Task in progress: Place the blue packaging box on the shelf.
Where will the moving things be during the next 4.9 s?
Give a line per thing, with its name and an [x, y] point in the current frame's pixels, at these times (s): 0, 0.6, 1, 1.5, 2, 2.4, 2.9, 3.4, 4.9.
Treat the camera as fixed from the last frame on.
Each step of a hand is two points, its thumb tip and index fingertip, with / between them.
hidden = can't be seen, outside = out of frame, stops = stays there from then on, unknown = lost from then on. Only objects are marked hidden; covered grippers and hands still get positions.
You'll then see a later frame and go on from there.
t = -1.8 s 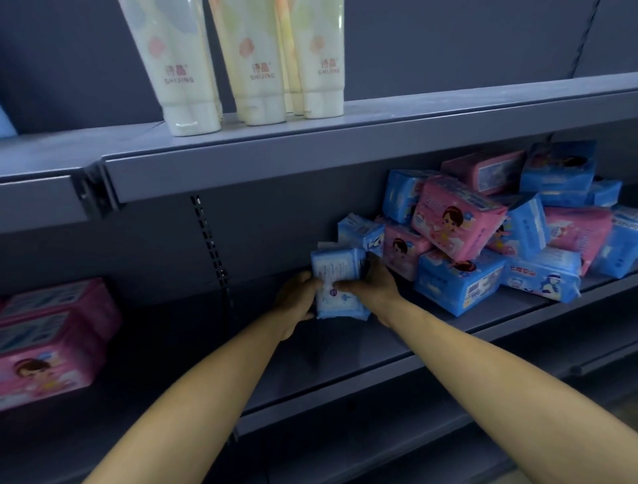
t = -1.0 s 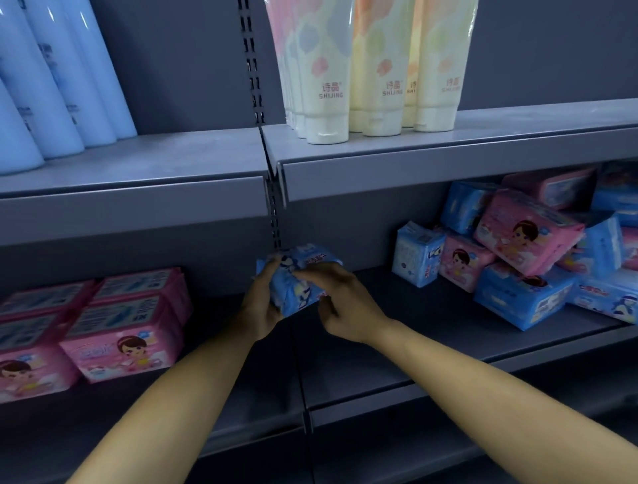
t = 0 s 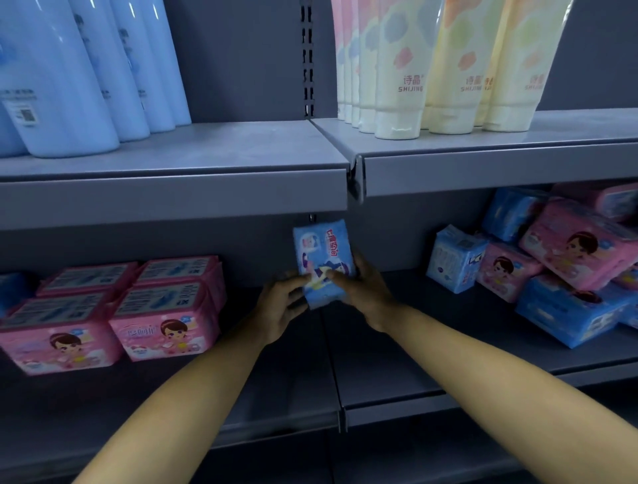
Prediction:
small blue sanitary pad pack: [324, 261] [303, 289] [302, 291] [300, 284] [299, 280] [298, 280] [295, 280] [289, 280] [288, 280]
left hand: [312, 279]/[313, 271] [299, 293]/[291, 287] [294, 296]/[281, 295] [289, 292]/[278, 283] [288, 288]/[277, 278] [288, 294]/[277, 280] [285, 291]/[275, 278] [287, 289]/[261, 251] [394, 281]/[386, 233]
right hand: [325, 271]/[331, 249] [319, 292]/[303, 259] [317, 291]/[312, 260] [314, 282]/[310, 255] [314, 279]/[308, 250] [318, 287]/[309, 251] [309, 287]/[305, 251] [302, 286]/[299, 246] [389, 280]/[406, 235]

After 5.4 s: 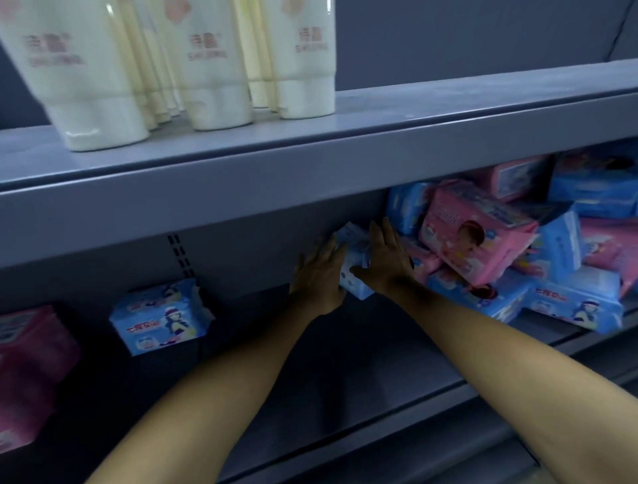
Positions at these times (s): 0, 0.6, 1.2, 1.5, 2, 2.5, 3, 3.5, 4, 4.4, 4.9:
small blue sanitary pad pack: [354, 259] [352, 258] [338, 258] [329, 266] [281, 271] [236, 291] [209, 310] [218, 328] [208, 340] [170, 371] [140, 395]
left hand: [342, 285]/[342, 237] [337, 280]/[351, 237] [327, 297]/[338, 251] [311, 270]/[304, 256] [237, 267]/[272, 289] [215, 281]/[224, 293] [198, 318]/[187, 302] [174, 315]/[183, 311] [176, 347]/[185, 309] [140, 343]/[151, 310] [130, 394]/[134, 332]
right hand: [352, 266]/[376, 218] [348, 268]/[364, 227] [344, 281]/[350, 235] [337, 287]/[349, 245] [281, 295]/[296, 250] [239, 267]/[250, 262] [227, 278]/[234, 285] [239, 293]/[226, 284] [224, 320]/[211, 300] [171, 375]/[164, 355] [129, 381]/[125, 351]

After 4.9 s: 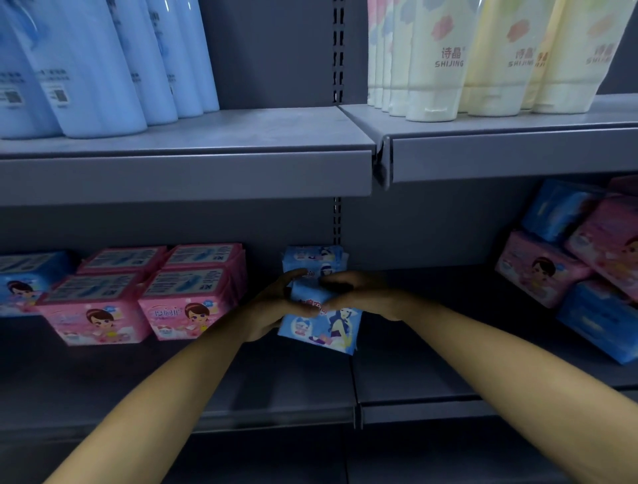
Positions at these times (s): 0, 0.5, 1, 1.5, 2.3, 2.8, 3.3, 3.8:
small blue sanitary pad pack: [321, 319] [316, 306] [316, 301] [316, 299] [318, 297] [324, 296] stops
left hand: [317, 316]/[313, 273] [308, 315]/[297, 273] [309, 310]/[298, 269] [309, 300]/[294, 258] [313, 311]/[299, 260] [306, 308]/[311, 257] [308, 292]/[310, 252] [306, 293]/[311, 254]
right hand: [320, 305]/[313, 284] [316, 281]/[317, 277] [324, 311]/[322, 264] [325, 307]/[319, 259] [327, 307]/[323, 259] [327, 307]/[325, 257] stops

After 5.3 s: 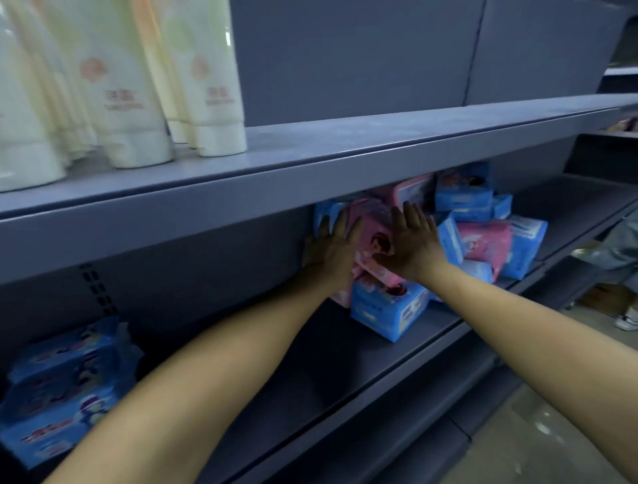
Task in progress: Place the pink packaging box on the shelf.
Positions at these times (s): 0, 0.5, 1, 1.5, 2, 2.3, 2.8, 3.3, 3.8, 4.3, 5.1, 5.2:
pink sanitary pad pack with cartoon girl: [373, 239] [379, 248] [360, 239] [305, 271] [207, 334] [132, 389] outside outside outside hidden outside outside
left hand: [353, 271]/[359, 214] [372, 253]/[375, 206] [351, 272]/[357, 212] [298, 300]/[289, 236] [136, 413]/[105, 310] outside unknown
right hand: [372, 252]/[397, 202] [374, 251]/[402, 215] [367, 255]/[389, 200] [312, 288]/[307, 246] [183, 396]/[170, 310] outside unknown

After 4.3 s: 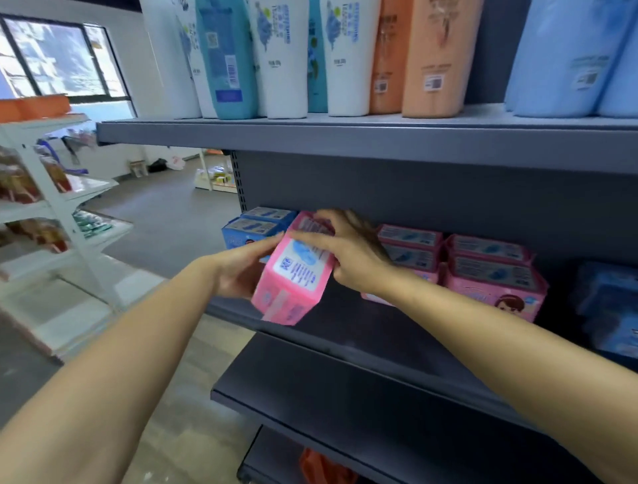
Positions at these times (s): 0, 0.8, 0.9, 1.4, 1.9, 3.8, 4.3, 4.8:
pink sanitary pad pack with cartoon girl: [296, 269] [341, 304] [352, 308] [396, 269] [424, 212] [409, 222] stops
left hand: [290, 238]/[301, 263] [326, 296]/[340, 268] [338, 298]/[355, 277] [371, 265]/[389, 220] [400, 222]/[413, 181] unknown
right hand: [328, 256]/[292, 229] [342, 308]/[319, 259] [353, 310]/[331, 258] [407, 281]/[408, 223] [438, 224]/[432, 175] [417, 216]/[420, 201] [414, 219]/[421, 197] [416, 222]/[420, 196]

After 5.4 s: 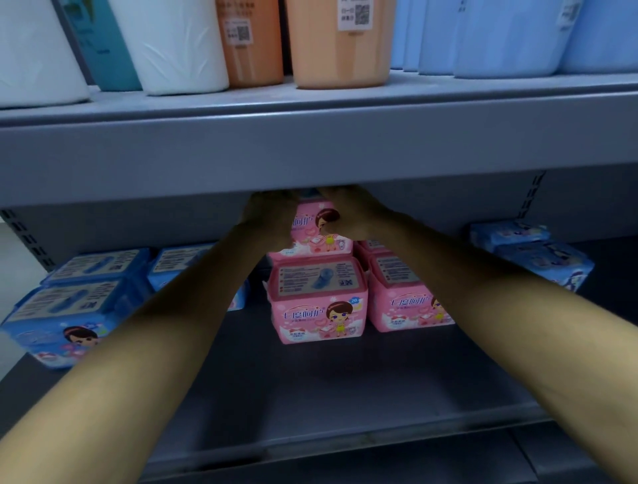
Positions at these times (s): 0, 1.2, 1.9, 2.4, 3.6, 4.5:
pink sanitary pad pack with cartoon girl: [315, 224] [315, 223] [337, 257] [335, 358] [329, 351] [326, 345]
left hand: [290, 245]/[292, 194] [288, 240]/[295, 182] [286, 268]/[303, 197] [287, 365]/[300, 291] [300, 365]/[307, 300] [303, 368]/[305, 301]
right hand: [322, 226]/[312, 189] [319, 224]/[317, 175] [350, 265]/[349, 195] [347, 365]/[340, 292] [341, 356]/[331, 297] [340, 347]/[340, 284]

